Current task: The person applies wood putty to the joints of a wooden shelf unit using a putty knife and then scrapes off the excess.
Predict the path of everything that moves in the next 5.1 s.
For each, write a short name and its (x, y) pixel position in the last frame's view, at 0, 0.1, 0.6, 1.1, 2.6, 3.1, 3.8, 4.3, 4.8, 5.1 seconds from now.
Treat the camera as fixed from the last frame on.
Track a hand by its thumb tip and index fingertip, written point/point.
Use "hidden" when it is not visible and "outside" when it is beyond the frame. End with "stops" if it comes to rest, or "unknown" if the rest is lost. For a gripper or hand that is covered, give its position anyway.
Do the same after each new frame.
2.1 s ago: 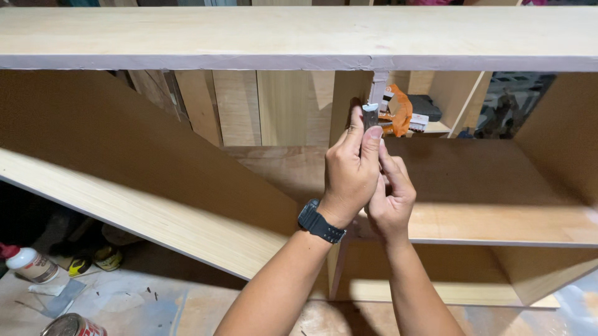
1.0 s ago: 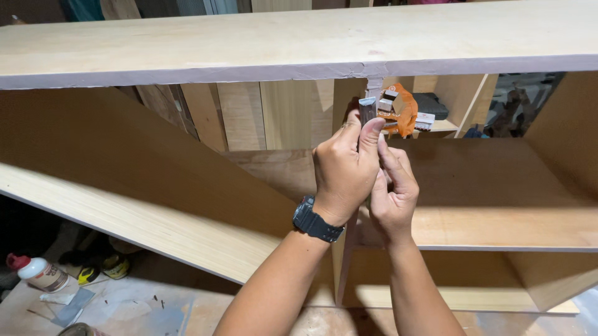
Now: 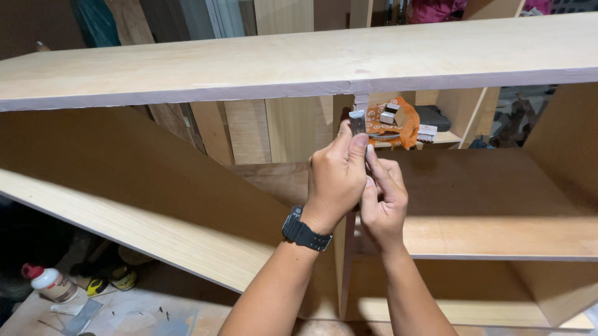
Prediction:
chisel with green handle: (365, 159) (366, 162) (365, 161) (364, 158) (366, 149) (369, 151) (379, 142) (370, 144) (377, 141) (381, 138)
left hand: (362, 146)/(355, 125) (362, 146)/(356, 123) (362, 145)/(354, 123) (362, 143)/(354, 120) (364, 132)/(356, 118) (365, 134)/(363, 133) (372, 133)/(362, 126) (368, 130)/(362, 125) (374, 128)/(368, 130) (375, 127)/(366, 132)
right hand: (367, 184)/(372, 158) (367, 188)/(372, 161) (366, 187)/(371, 161) (366, 184)/(371, 158) (369, 171)/(376, 146) (375, 170)/(376, 139) (386, 161)/(381, 132) (374, 162)/(375, 132) (382, 160)/(381, 131) (388, 158)/(382, 129)

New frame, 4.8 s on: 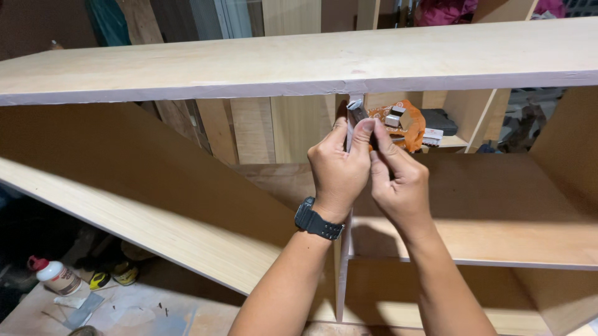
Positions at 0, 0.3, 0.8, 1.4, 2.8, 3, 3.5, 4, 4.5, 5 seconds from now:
chisel with green handle: (372, 140) (375, 138) (382, 161) (388, 258) (376, 217) (371, 185) (369, 170) (367, 170) (365, 164) (361, 174)
left hand: (368, 128)/(363, 130) (369, 126)/(361, 131) (375, 147)/(348, 122) (329, 179)/(336, 175) (351, 222)/(338, 203) (365, 179)/(342, 152) (365, 150)/(349, 127) (361, 151)/(350, 130) (359, 147)/(355, 133) (357, 155)/(359, 144)
right hand: (377, 159)/(375, 130) (382, 157)/(376, 128) (387, 179)/(383, 150) (390, 269)/(381, 249) (377, 235)/(385, 201) (378, 200)/(381, 170) (376, 184)/(377, 152) (372, 184)/(374, 156) (367, 180)/(371, 150) (364, 190)/(368, 161)

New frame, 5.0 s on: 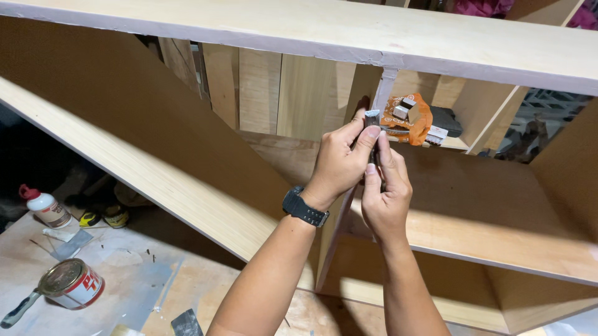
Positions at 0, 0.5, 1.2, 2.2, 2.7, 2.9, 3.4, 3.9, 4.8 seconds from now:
chisel with green handle: (374, 153) (376, 146) (375, 150) (377, 136) (374, 141) (376, 138) (373, 143) (373, 141) (372, 177)
left hand: (374, 132)/(378, 122) (377, 128)/(375, 113) (378, 130)/(374, 111) (377, 120)/(373, 109) (376, 121)/(373, 115) (376, 118)/(375, 121) (374, 125)/(368, 112) (374, 121)/(364, 110) (367, 93)/(359, 125)
right hand: (373, 169)/(384, 140) (375, 162)/(387, 133) (374, 164)/(386, 136) (377, 156)/(391, 128) (372, 158)/(387, 128) (374, 156)/(389, 126) (373, 162)/(387, 132) (372, 158)/(387, 128) (375, 193)/(381, 168)

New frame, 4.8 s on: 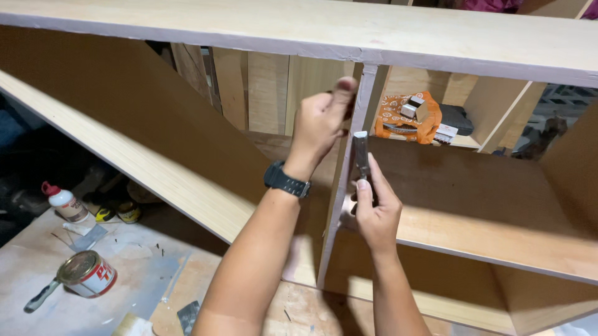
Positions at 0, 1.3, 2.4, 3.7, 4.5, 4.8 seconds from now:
chisel with green handle: (363, 172) (345, 331) (343, 314) (351, 234) stops
left hand: (351, 89)/(349, 121) outside (333, 305)/(339, 306) (348, 216)/(336, 192) stops
right hand: (366, 187)/(372, 163) outside/(340, 324) outside/(364, 319) (353, 250)/(350, 228) stops

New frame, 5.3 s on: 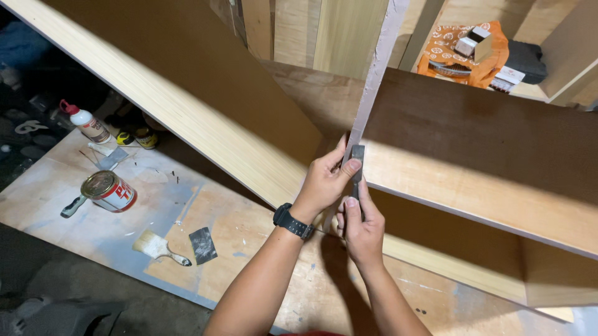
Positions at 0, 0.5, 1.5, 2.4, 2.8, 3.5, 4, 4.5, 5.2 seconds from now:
chisel with green handle: (356, 185) (353, 182) (352, 182) (345, 178) (343, 181) (347, 170) (351, 171) (354, 161) (356, 149)
left hand: (360, 165)/(351, 137) (358, 163)/(351, 136) (358, 162)/(352, 135) (350, 161)/(350, 138) (351, 160)/(351, 140) (355, 151)/(355, 144) (358, 151)/(356, 154) (361, 140)/(359, 138) (363, 121)/(350, 141)
right hand: (351, 204)/(358, 180) (350, 202)/(357, 178) (348, 202)/(355, 179) (340, 201)/(351, 179) (338, 200)/(352, 178) (340, 189)/(356, 166) (342, 189)/(358, 166) (343, 181)/(360, 157) (345, 169)/(364, 144)

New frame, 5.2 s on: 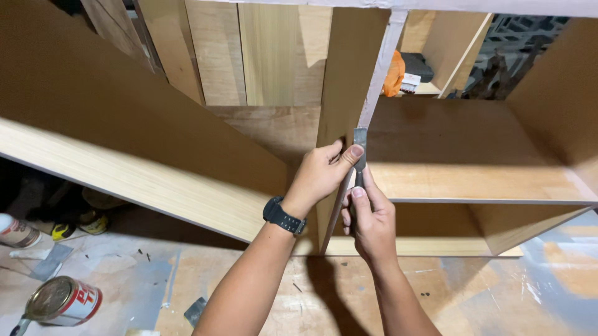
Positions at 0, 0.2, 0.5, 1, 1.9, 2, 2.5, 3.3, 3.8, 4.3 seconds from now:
chisel with green handle: (359, 173) (360, 171) (362, 165) (368, 153) (369, 149) (370, 150) (370, 143) (370, 222) (374, 279) (349, 335)
left hand: (360, 149)/(348, 167) (361, 147)/(350, 162) (362, 143)/(352, 153) (369, 128)/(348, 152) (369, 122)/(347, 151) (370, 124)/(346, 152) (367, 114)/(349, 152) (371, 114)/(361, 102) (323, 296)/(312, 318) outside
right hand: (358, 192)/(363, 167) (360, 191)/(365, 166) (360, 184)/(365, 158) (367, 176)/(371, 147) (373, 171)/(374, 141) (373, 172)/(374, 142) (370, 163)/(373, 134) (371, 243)/(363, 225) (363, 300)/(367, 284) outside

